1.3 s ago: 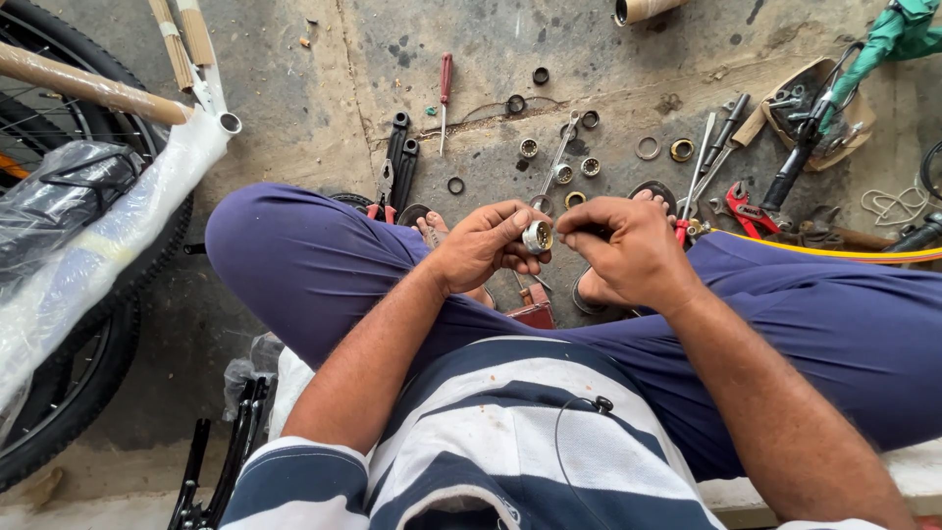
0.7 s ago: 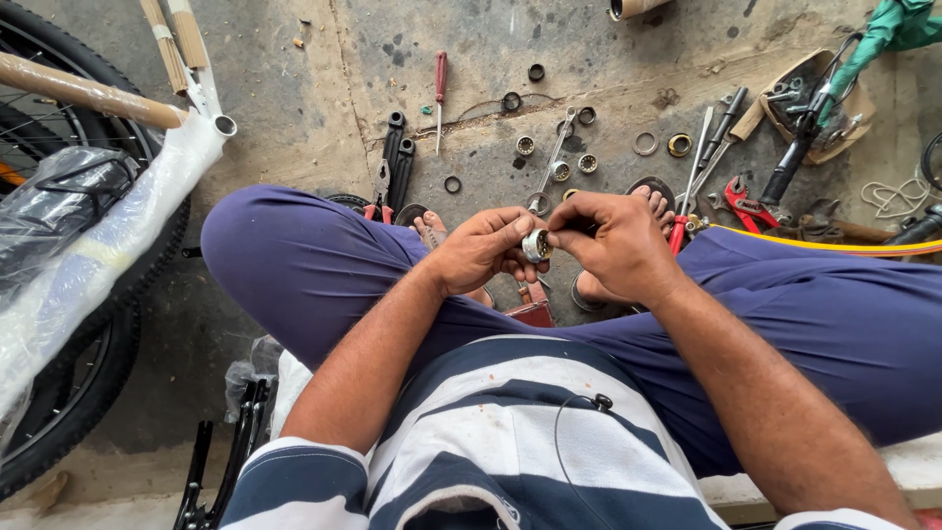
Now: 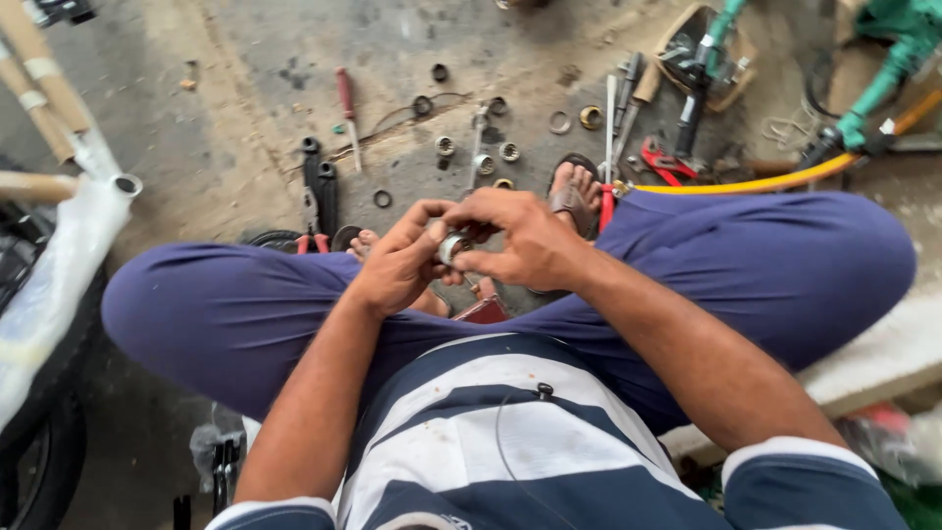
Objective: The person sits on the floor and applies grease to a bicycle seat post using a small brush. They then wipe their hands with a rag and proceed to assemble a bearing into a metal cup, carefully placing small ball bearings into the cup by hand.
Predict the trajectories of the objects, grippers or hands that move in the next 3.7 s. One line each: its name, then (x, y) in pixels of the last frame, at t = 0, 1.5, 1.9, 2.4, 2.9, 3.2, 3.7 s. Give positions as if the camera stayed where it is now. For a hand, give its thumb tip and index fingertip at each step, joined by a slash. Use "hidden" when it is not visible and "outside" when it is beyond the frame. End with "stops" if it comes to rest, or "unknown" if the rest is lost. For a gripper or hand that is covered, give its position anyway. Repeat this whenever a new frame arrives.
silver metal bearing cup: (453, 249) (494, 89) stops
left hand: (435, 224)/(459, 210) (332, 98)/(322, 82) (346, 109)/(338, 94) (351, 114)/(344, 109) (366, 50)/(363, 51) (377, 18)/(370, 22) (202, 134)/(236, 106)
right hand: (463, 261)/(451, 222) (509, 119)/(500, 97) (452, 64)/(465, 45) outside outside outside outside

